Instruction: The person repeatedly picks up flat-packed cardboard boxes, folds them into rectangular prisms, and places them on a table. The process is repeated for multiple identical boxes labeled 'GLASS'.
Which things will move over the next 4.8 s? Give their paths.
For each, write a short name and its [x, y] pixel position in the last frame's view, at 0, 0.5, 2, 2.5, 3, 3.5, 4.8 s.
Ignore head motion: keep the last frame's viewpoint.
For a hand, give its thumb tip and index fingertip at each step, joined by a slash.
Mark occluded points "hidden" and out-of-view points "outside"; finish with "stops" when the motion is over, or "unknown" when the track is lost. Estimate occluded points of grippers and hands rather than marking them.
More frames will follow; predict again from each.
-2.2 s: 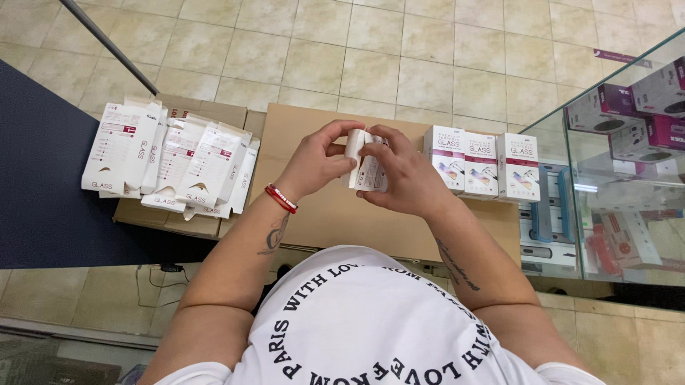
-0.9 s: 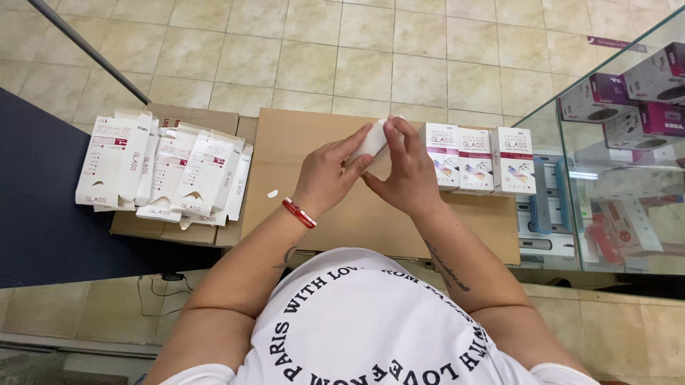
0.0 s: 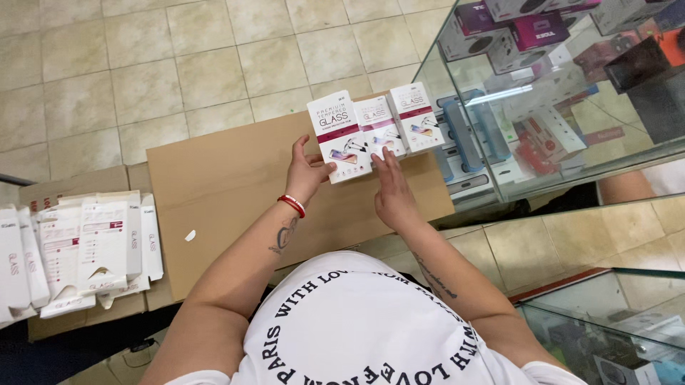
white GLASS box with magenta stripe: [339, 136] [378, 125] stops
white GLASS box with magenta stripe: [109, 242] [109, 242] [109, 242] [107, 237] [102, 240] [132, 197] [237, 197]
left hand: [337, 165]/[312, 141] [375, 146]/[356, 126] [179, 258]/[175, 253] [138, 265]/[103, 251] [100, 267]/[66, 240] [123, 237]/[105, 222] [214, 189]/[208, 156]
right hand: [380, 189]/[373, 157] [423, 159]/[417, 136] [215, 194]/[224, 200] [166, 253]/[165, 245] [178, 241]/[174, 235] [193, 206]/[188, 181] [255, 180]/[250, 140]

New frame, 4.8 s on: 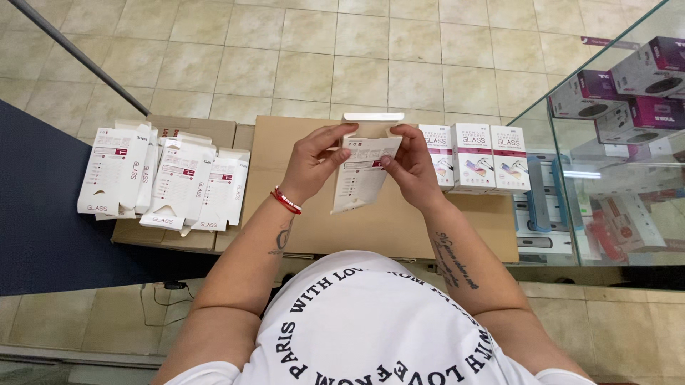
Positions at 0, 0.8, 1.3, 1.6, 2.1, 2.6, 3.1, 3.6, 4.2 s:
white GLASS box with magenta stripe: [364, 168] [364, 162] [362, 164] [363, 162] [365, 160] [368, 154] [368, 134] [368, 102] [377, 144]
left hand: [353, 153]/[359, 125] [354, 151]/[342, 127] [360, 148]/[364, 131] [362, 147]/[365, 129] [367, 149]/[370, 133] [375, 151]/[377, 128] [375, 152]/[377, 128] [348, 138]/[321, 84] [358, 155]/[352, 103]
right hand: [380, 159]/[392, 123] [399, 143]/[414, 141] [395, 149]/[407, 143] [394, 151]/[393, 138] [396, 149]/[395, 141] [393, 155]/[385, 146] [390, 157]/[391, 153] [369, 167]/[374, 161] [388, 151]/[403, 115]

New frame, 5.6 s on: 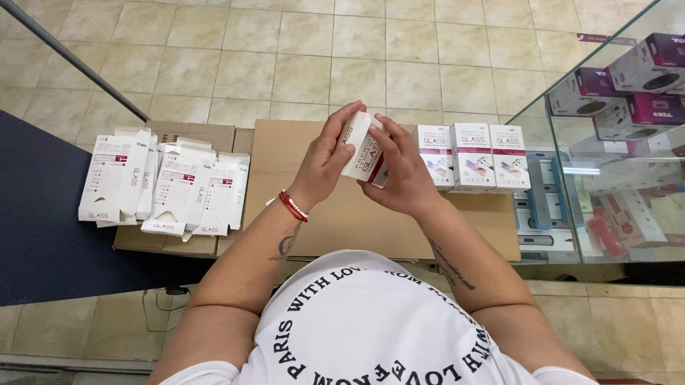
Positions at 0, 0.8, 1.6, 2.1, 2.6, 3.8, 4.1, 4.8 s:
white GLASS box with magenta stripe: [365, 150] [363, 155] [358, 165] [354, 166] [350, 172] [380, 152] [398, 152] [441, 149]
left hand: [354, 146]/[355, 103] [351, 144]/[359, 110] [348, 155]/[359, 122] [336, 174]/[356, 132] [338, 164]/[347, 125] [375, 172]/[365, 141] [366, 141]/[363, 126] [426, 173]/[412, 149]
right hand: [360, 180]/[368, 124] [359, 187]/[353, 136] [357, 194]/[350, 149] [353, 196]/[351, 151] [346, 201]/[337, 157] [371, 182]/[380, 132] [396, 186]/[422, 135] [478, 183]/[488, 165]

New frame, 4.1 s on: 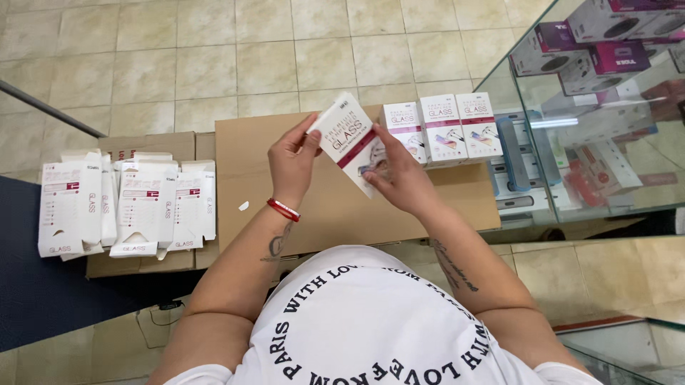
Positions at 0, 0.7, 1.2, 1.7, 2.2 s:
white GLASS box with magenta stripe: [352, 143] [406, 128] [406, 130] stops
left hand: [322, 134]/[318, 118] [396, 154]/[379, 131] [395, 154]/[380, 137] [350, 179]/[348, 170] [238, 236]/[236, 227]
right hand: [361, 176]/[378, 120] [449, 157]/[457, 137] [446, 161]/[450, 142] [405, 154]/[400, 144] [278, 186]/[274, 192]

